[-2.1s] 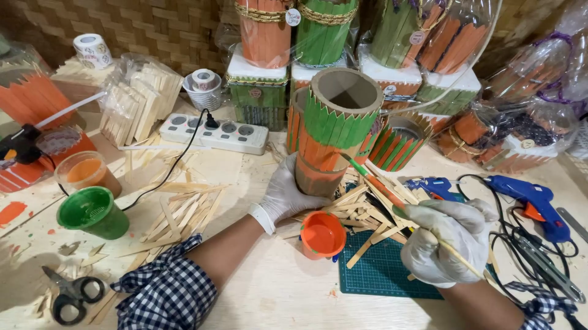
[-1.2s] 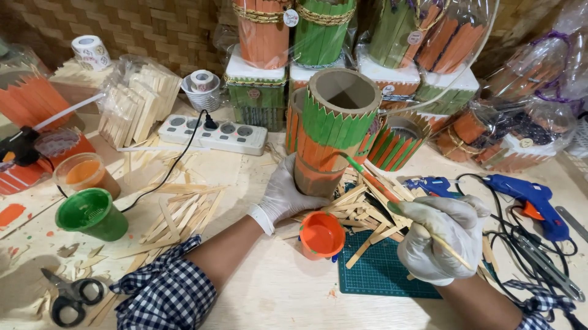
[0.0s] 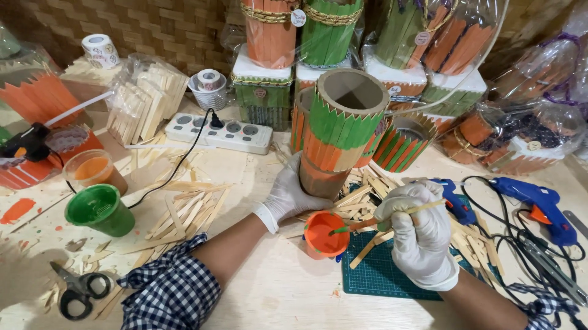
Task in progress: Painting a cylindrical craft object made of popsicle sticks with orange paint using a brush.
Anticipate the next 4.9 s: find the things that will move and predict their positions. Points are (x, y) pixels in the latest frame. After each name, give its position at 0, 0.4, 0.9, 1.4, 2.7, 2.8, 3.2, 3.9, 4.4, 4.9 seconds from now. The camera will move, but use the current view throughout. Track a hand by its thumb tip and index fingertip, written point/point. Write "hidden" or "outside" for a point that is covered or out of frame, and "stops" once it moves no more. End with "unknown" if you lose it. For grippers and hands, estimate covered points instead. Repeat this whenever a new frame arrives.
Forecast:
paint-stained wooden paintbrush: (386, 218) (384, 227) (387, 217) (371, 220) (397, 202) (405, 199) (427, 197) (413, 200) (417, 202) (406, 209)
left hand: (333, 201)/(317, 152) (335, 202)/(315, 153) (333, 191)/(318, 152) (322, 168)/(321, 151) (335, 196)/(320, 155) (334, 194)/(320, 155) (331, 185)/(321, 154) (323, 168)/(324, 151) stops
right hand: (401, 212)/(383, 217) (394, 230)/(385, 215) (397, 218)/(377, 215) (379, 219)/(365, 218) (412, 191)/(398, 198) (423, 188)/(405, 192) (446, 197)/(433, 192) (431, 208)/(450, 209) (438, 215)/(433, 204) (416, 211)/(413, 204)

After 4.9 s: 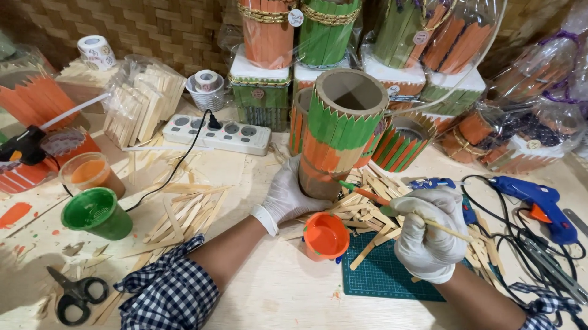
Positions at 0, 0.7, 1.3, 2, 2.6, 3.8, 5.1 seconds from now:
left hand: (317, 166)/(323, 151) (319, 169)/(325, 152) (335, 200)/(322, 156) (335, 199)/(318, 156) (331, 191)/(326, 155) (332, 201)/(316, 156) (333, 201)/(317, 156)
right hand: (414, 213)/(411, 205) (416, 217)/(403, 212) (413, 219)/(424, 220) (413, 217)/(406, 208) (416, 218)/(430, 219) (427, 231)/(453, 241) (422, 225)/(406, 206)

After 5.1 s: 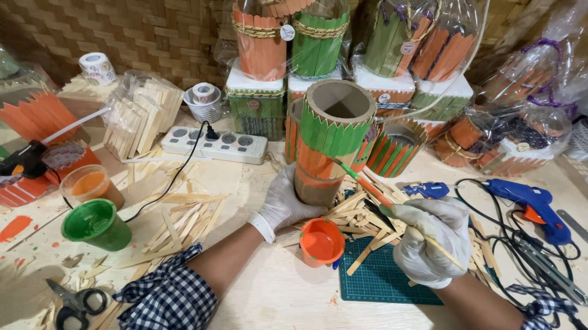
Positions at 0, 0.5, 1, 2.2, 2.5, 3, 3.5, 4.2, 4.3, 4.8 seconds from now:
paint-stained wooden paintbrush: (396, 211) (401, 212) (402, 214) (399, 221) (406, 221) (384, 233) (367, 225) (369, 210) (370, 210) (415, 200)
left hand: (329, 207)/(313, 163) (329, 205)/(314, 164) (332, 210)/(310, 162) (336, 195)/(322, 168) (337, 215)/(320, 179) (335, 213)/(311, 167) (332, 209)/(311, 168) (335, 209)/(306, 160) (336, 208)/(307, 160) (335, 209)/(311, 165)
right hand: (413, 227)/(398, 209) (416, 229)/(406, 214) (418, 229)/(416, 217) (420, 216)/(410, 218) (422, 215)/(414, 213) (395, 227)/(375, 227) (376, 219)/(361, 219) (388, 194)/(373, 201) (389, 190)/(375, 201) (447, 204)/(427, 195)

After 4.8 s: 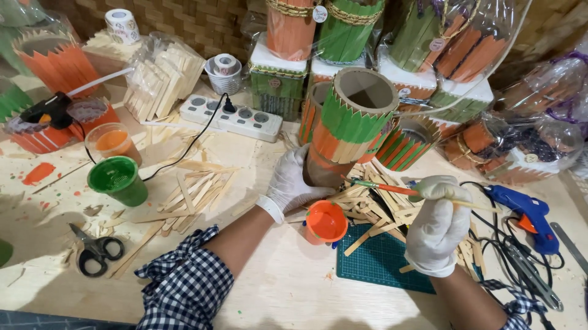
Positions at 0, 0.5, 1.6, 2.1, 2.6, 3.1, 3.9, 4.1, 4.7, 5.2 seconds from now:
paint-stained wooden paintbrush: (418, 193) (408, 195) (396, 191) (393, 196) (396, 194) (392, 198) (388, 200) (385, 198) (381, 209) (373, 213)
right hand: (447, 200)/(429, 190) (417, 200)/(402, 196) (401, 192)/(384, 191) (400, 198)/(383, 195) (401, 197)/(384, 194) (393, 201)/(381, 196) (393, 207)/(381, 199) (382, 205)/(373, 198) (386, 216)/(376, 209) (376, 222)/(366, 213)

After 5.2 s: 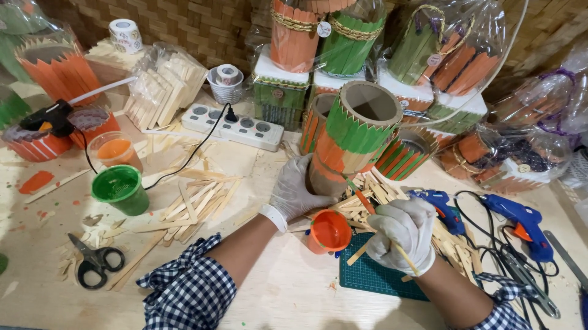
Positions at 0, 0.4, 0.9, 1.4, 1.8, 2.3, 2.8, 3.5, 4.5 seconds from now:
right hand: (383, 231)/(372, 221) (384, 227)/(373, 218) (386, 231)/(374, 223) (383, 229)/(369, 228) (390, 225)/(380, 222) (391, 226)/(381, 223) (387, 229)/(377, 231) (379, 216)/(370, 216) (395, 227)/(384, 223)

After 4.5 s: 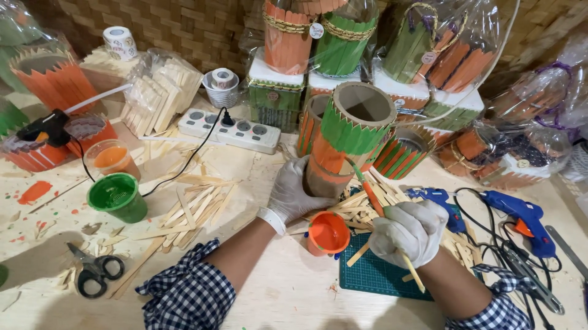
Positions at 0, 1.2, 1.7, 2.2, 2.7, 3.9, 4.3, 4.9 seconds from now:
paint-stained wooden paintbrush: (384, 220) (381, 220) (385, 221) (410, 225) (369, 210) (385, 213) (416, 199) (408, 185)
left hand: (345, 203)/(321, 157) (343, 204)/(321, 157) (346, 208)/(321, 156) (338, 201)/(332, 161) (345, 204)/(331, 160) (345, 205)/(331, 164) stops
right hand: (395, 228)/(384, 224) (379, 222)/(377, 224) (382, 221)/(378, 225) (428, 227)/(427, 217) (375, 199)/(374, 200) (386, 208)/(376, 210) (432, 194)/(416, 192) (415, 184)/(408, 181)

